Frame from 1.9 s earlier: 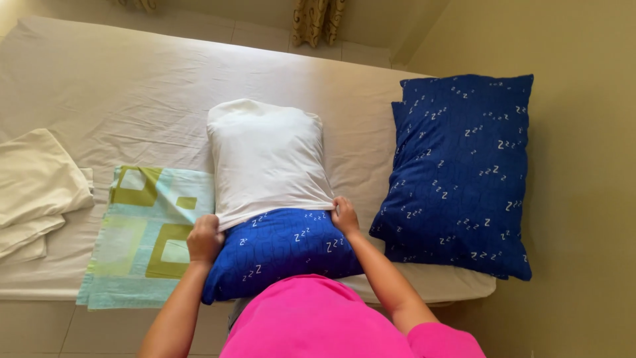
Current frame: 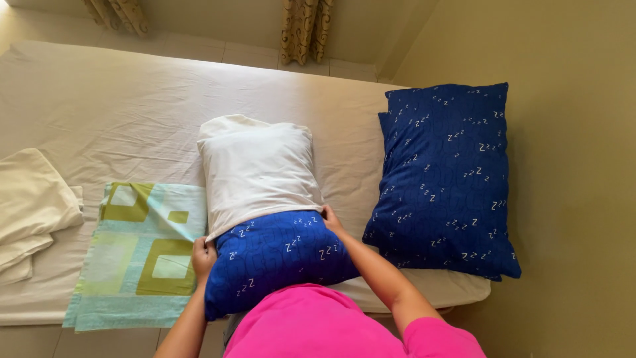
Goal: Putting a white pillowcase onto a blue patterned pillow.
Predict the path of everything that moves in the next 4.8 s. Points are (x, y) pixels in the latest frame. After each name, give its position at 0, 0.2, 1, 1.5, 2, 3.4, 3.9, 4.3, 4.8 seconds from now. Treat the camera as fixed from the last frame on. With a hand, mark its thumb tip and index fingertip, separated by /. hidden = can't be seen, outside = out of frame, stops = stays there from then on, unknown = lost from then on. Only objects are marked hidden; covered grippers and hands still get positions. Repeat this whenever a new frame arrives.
blue pillow with white Z pattern: (276, 249) (265, 221) (278, 68) (275, 132) (272, 159) (295, 109) (293, 122) (287, 120) (294, 103)
white pillowcase: (260, 169) (256, 149) (268, 176) (284, 228) (276, 235) (279, 207) (281, 211) (277, 209) (279, 202)
left hand: (211, 236)/(210, 239) (196, 194)/(197, 196) (183, 77)/(194, 75) (207, 145)/(214, 148) (199, 161)/(207, 163) (213, 144)/(208, 152) (192, 120)/(190, 133) (177, 108)/(181, 127) (169, 106)/(169, 124)
right hand: (315, 211)/(311, 207) (310, 184)/(302, 181) (359, 69)/(344, 67) (354, 123)/(345, 121) (346, 142)/(334, 139) (371, 141)/(362, 135) (388, 120)/(378, 119) (391, 107)/(384, 109) (397, 108)/(392, 110)

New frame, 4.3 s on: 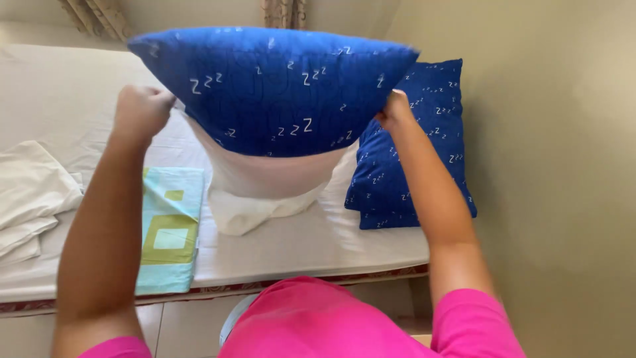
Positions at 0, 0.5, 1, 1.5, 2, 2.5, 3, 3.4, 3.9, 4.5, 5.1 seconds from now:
blue pillow with white Z pattern: (276, 97) (283, 80) (282, 43) (282, 205) (283, 240) (285, 226) (293, 249) (321, 251) (319, 258) (327, 261) (281, 239)
white pillowcase: (270, 186) (272, 180) (278, 127) (274, 127) (272, 151) (273, 136) (271, 159) (270, 184) (280, 186) (284, 190) (270, 158)
left hand: (166, 85)/(170, 104) (157, 84)/(157, 102) unknown
right hand: (377, 84)/(370, 86) (382, 85)/(377, 87) outside (349, 192)/(346, 188) (306, 169)/(305, 158) (290, 165)/(290, 165) (284, 164)/(282, 154) (283, 146)/(283, 142) (314, 177)/(313, 175) (302, 180)/(296, 174) (301, 205)/(299, 187)

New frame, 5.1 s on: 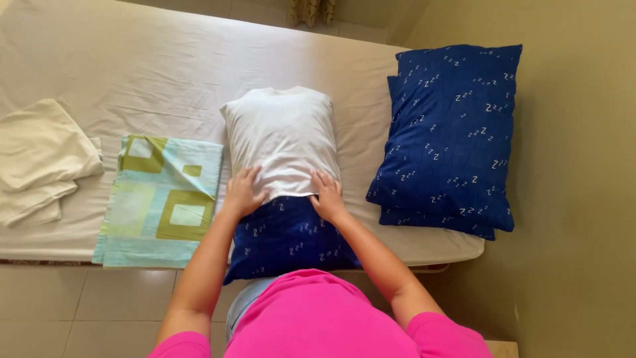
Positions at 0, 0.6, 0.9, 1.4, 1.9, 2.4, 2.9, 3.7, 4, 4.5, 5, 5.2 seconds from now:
blue pillow with white Z pattern: (288, 229) (322, 256) (298, 248) (303, 246) (303, 243) (300, 235) (298, 236) (276, 266) (266, 273) (252, 279) stops
white pillowcase: (281, 142) (288, 163) (283, 154) (289, 152) (286, 146) (286, 140) (296, 136) (291, 170) (293, 183) (297, 196) (292, 185) (294, 186)
left hand: (266, 187)/(262, 168) (304, 249)/(297, 244) (281, 211)/(284, 187) (284, 214)/(290, 201) (293, 205)/(298, 187) (291, 180)/(293, 171) (284, 188)/(287, 169) (276, 157)/(273, 141) (286, 151)/(283, 153) (295, 172)/(291, 176) (281, 198)/(276, 185) (240, 174)/(241, 160)
right hand: (311, 194)/(311, 175) (305, 217)/(297, 193) (311, 215)/(298, 201) (304, 211)/(303, 197) (303, 188)/(308, 186) (303, 169)/(302, 157) (296, 185)/(299, 162) (295, 251)/(287, 245) (296, 268)/(286, 259) (312, 145)/(316, 142) (311, 194)/(327, 190) (316, 208)/(323, 208)

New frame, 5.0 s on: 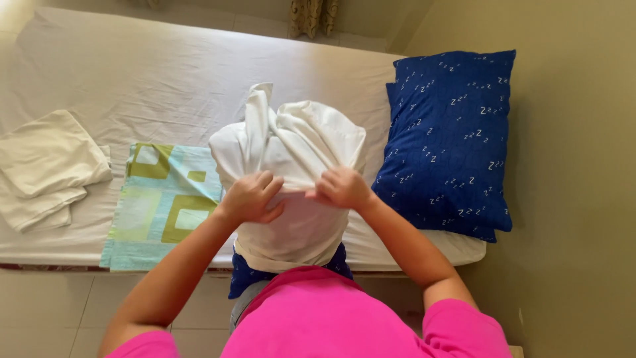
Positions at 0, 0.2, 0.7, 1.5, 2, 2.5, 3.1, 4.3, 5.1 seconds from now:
blue pillow with white Z pattern: (250, 275) (249, 277) (250, 273) (254, 266) (262, 269) (326, 258) (331, 260) stops
white pillowcase: (290, 184) (293, 185) (291, 179) (284, 183) (270, 177) (274, 178) (259, 177) (258, 178) (271, 186)
left hand: (280, 197)/(275, 185) (239, 175)/(241, 161) (250, 194)/(250, 186) (240, 205)/(233, 198) (299, 173)/(296, 156) (321, 201)/(317, 196) (320, 170)/(320, 164) (313, 197)/(316, 190) (288, 174)/(279, 176)
right hand: (308, 192)/(324, 188) (314, 207)/(321, 206) (362, 131)/(360, 120) (349, 158)/(352, 156) (327, 168)/(330, 166) (326, 177)/(330, 166) (296, 184)/(297, 169) (299, 188)/(298, 181) (326, 145)/(318, 144)

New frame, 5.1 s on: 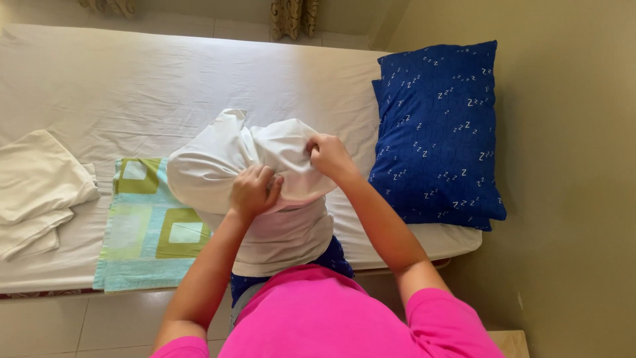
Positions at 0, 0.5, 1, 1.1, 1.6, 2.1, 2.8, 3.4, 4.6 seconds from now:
blue pillow with white Z pattern: (330, 260) (326, 257) (318, 267) (315, 269) (300, 272) (303, 268) (306, 254) (311, 247) (312, 247)
white pillowcase: (263, 189) (262, 191) (260, 194) (260, 195) (253, 192) (257, 189) (259, 179) (259, 170) (283, 171)
left hand: (279, 177)/(270, 178) (302, 187)/(292, 189) (298, 182)/(290, 182) (295, 181)/(286, 181) (292, 184)/(283, 184) (297, 184)/(289, 185) (280, 158)/(278, 158) (266, 173)/(264, 166) (265, 153)/(267, 150)
right hand: (315, 145)/(308, 144) (301, 148)/(302, 133) (326, 155)/(320, 150) (323, 152)/(323, 148) (303, 164)/(314, 147) (321, 143)/(325, 141) (293, 171)/(291, 159) (271, 203)/(274, 195) (279, 155)/(277, 141)

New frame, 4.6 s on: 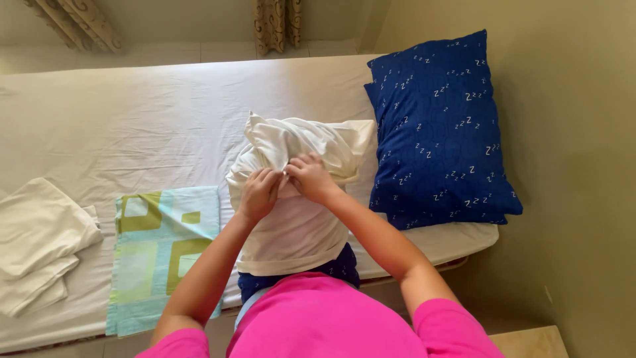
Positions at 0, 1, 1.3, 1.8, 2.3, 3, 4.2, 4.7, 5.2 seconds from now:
blue pillow with white Z pattern: (336, 267) (262, 297) (261, 288) (256, 291) (259, 294) (333, 273) (298, 250) (312, 257) (312, 259)
white pillowcase: (296, 194) (310, 209) (313, 203) (301, 207) (309, 206) (304, 194) (283, 179) (286, 186) (286, 189)
left hand: (277, 179)/(279, 176) (272, 190)/(275, 176) (267, 196)/(269, 184) (263, 193)/(263, 175) (288, 199)/(285, 185) (317, 231)/(315, 211) (252, 176)/(247, 173) (273, 197)/(268, 192) (245, 194)/(244, 180)
right hand: (290, 178)/(287, 165) (280, 182)/(277, 169) (268, 185)/(270, 176) (280, 178)/(286, 175) (267, 165)/(270, 165) (229, 197)/(228, 197) (311, 188)/(304, 174) (306, 201)/(306, 192) (285, 198)/(289, 199)

